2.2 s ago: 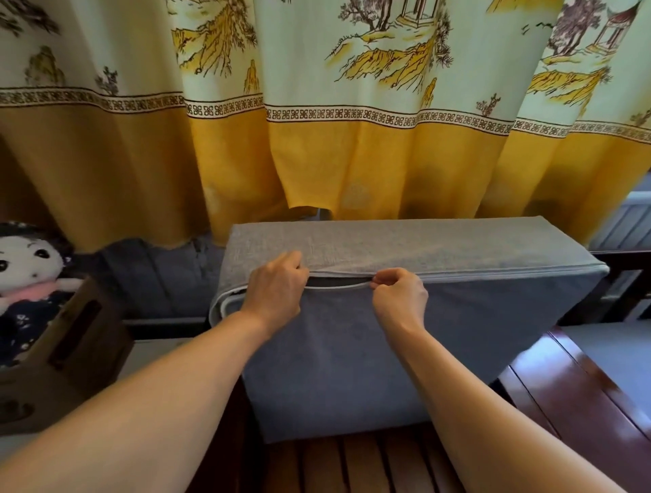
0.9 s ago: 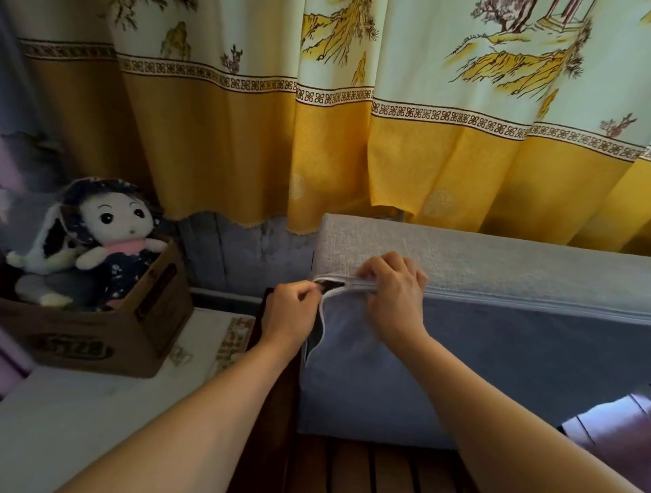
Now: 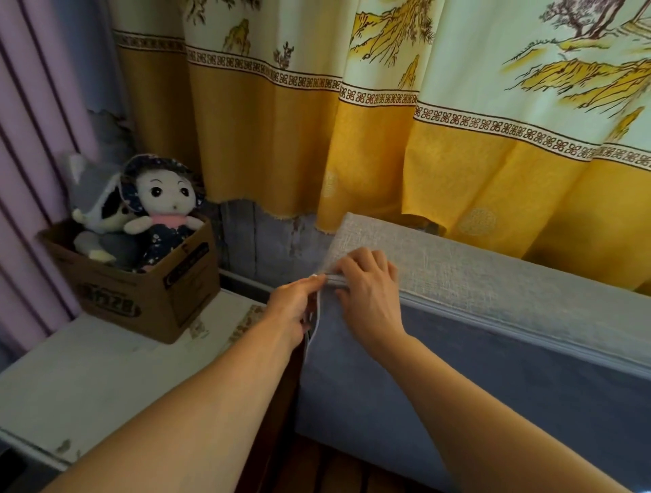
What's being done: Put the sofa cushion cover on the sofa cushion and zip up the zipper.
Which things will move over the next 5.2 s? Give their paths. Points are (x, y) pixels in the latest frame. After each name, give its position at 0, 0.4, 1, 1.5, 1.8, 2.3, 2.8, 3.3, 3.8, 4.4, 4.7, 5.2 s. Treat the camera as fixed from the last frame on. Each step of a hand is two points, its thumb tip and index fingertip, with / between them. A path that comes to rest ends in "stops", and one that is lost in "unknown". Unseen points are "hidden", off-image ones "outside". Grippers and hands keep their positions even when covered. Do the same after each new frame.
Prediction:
square gray covered seat cushion: (468, 356) (454, 356) (439, 347) (424, 358) (420, 360) (417, 352) (425, 358) (513, 387) (527, 378) (576, 469) outside outside
left hand: (330, 278)/(331, 278) (323, 285)/(325, 286) (318, 310)/(317, 321) (314, 338)/(309, 348) (313, 350)/(307, 359) (311, 361)/(311, 364) (303, 366)/(306, 358) (372, 367)/(363, 342) (514, 349)/(535, 292) (532, 460)/(580, 421) outside outside
right hand: (339, 285)/(339, 276) (338, 274)/(336, 276) (330, 279)/(324, 275) (333, 340)/(319, 311) (321, 362)/(301, 328) (326, 354)/(316, 322) (325, 358)/(306, 328) (434, 377)/(411, 322) (591, 378)/(604, 307) outside outside outside

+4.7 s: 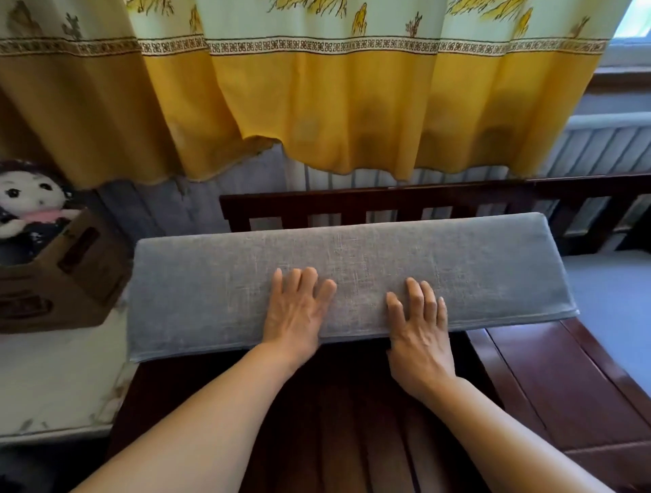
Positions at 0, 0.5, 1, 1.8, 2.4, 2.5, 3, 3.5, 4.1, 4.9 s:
square gray covered seat cushion: (346, 290) (349, 346) (351, 353) (348, 369) (346, 363) (345, 361) (335, 366) (343, 368) stops
left hand: (322, 325)/(332, 277) (322, 452)/(356, 388) (353, 457)/(345, 395) outside/(344, 474) outside outside/(340, 473) outside/(351, 474) outside outside unknown
right hand: (397, 359)/(393, 300) (393, 437)/(383, 380) (387, 447)/(387, 379) outside/(380, 472) outside/(369, 474) outside/(383, 466) outside/(394, 464) outside outside/(312, 491) outside

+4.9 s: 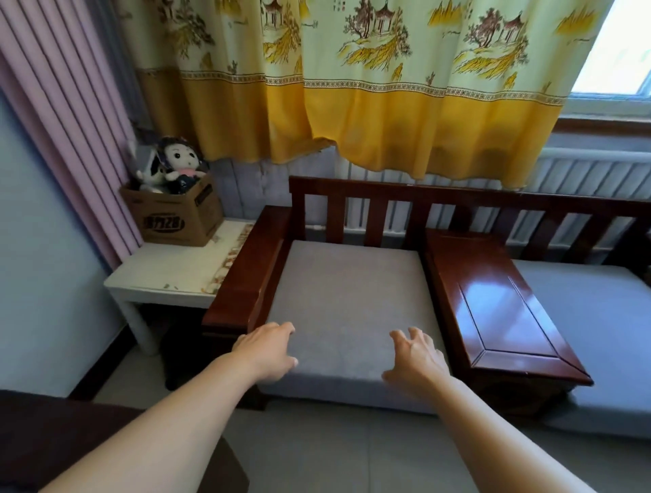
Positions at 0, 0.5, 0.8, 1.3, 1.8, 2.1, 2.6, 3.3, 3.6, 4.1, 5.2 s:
left hand: (300, 355)/(296, 321) (162, 475)/(170, 415) outside outside outside outside outside outside outside outside outside
right hand: (381, 368)/(391, 332) (295, 466)/(320, 410) outside/(199, 468) outside outside outside outside outside outside outside outside

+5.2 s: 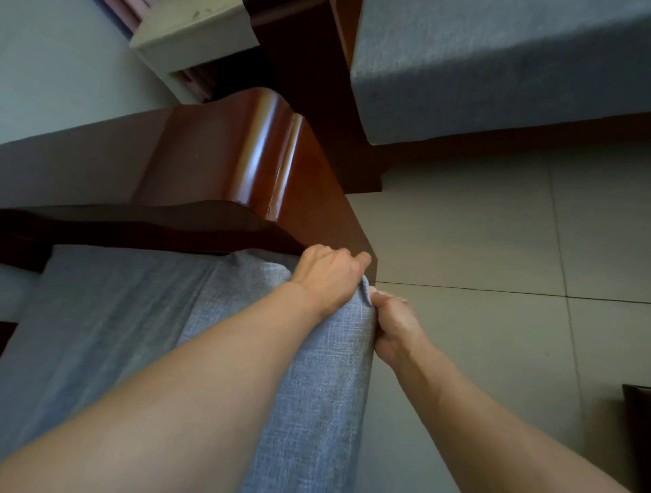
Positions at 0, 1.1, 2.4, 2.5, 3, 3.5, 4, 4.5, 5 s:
long gray sofa cushion cover: (168, 351) (238, 362) (260, 435) (263, 429) (285, 382) (278, 417) outside outside outside
left hand: (356, 263)/(360, 258) (404, 281)/(417, 280) (432, 343)/(436, 342) (444, 337)/(435, 341) (420, 273)/(410, 279) (427, 309)/(413, 271) (426, 352)/(420, 289) outside/(374, 413) outside
right hand: (362, 300)/(349, 295) (410, 297)/(396, 304) (454, 317)/(470, 343) (447, 318)/(456, 340) (416, 297)/(423, 311) (418, 331)/(409, 354) (426, 353)/(415, 386) (458, 457)/(456, 482) outside

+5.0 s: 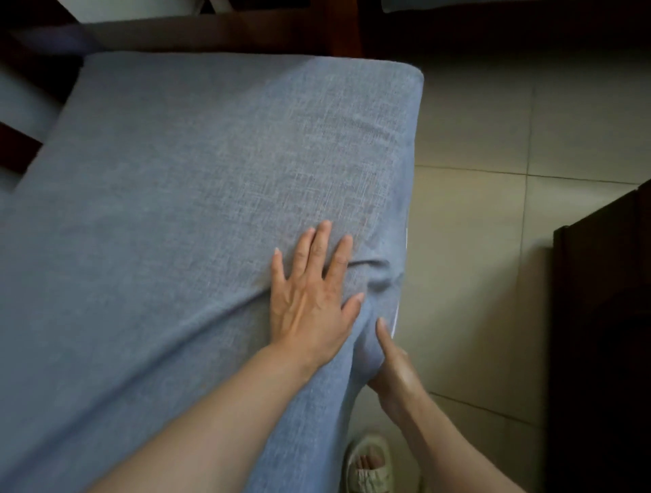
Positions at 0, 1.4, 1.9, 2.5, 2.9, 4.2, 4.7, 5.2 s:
long gray sofa cushion cover: (198, 285) outside outside outside outside outside outside outside
left hand: (360, 292)/(342, 239) outside outside outside outside outside outside outside
right hand: (366, 319)/(351, 328) outside outside outside outside outside outside outside

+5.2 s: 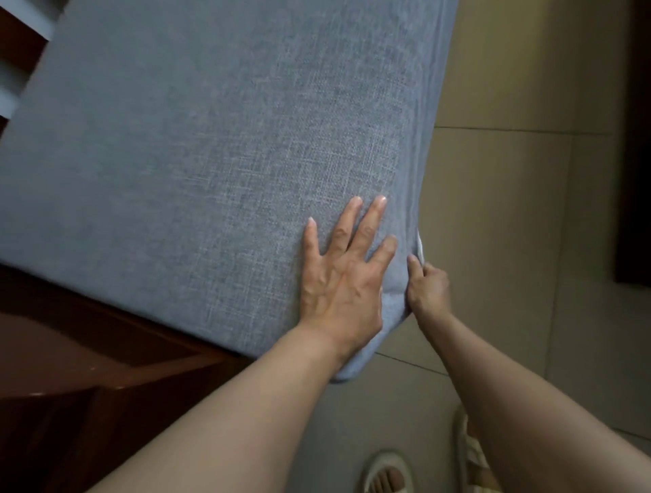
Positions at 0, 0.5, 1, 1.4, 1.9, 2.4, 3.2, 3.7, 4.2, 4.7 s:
long gray sofa cushion cover: (229, 142) (237, 132) (266, 198) (329, 198) (355, 189) (361, 192) (366, 174) (351, 143) (366, 116) (308, 102)
left hand: (373, 289)/(390, 234) (394, 343)/(401, 296) (394, 387)/(384, 342) (381, 367)/(382, 358) (359, 332)/(361, 337) (365, 339)/(367, 340) (357, 334)/(359, 339) (351, 331)/(359, 342) (388, 228)/(395, 239) (429, 221)/(433, 217)
right hand: (412, 254)/(403, 272) (390, 320)/(391, 328) (387, 341)/(378, 328) (375, 336)/(372, 335) (369, 337)/(366, 338) (371, 344)/(363, 340) (387, 321)/(384, 325) (413, 210)/(416, 214) (411, 208)/(415, 212) (434, 158)/(428, 159)

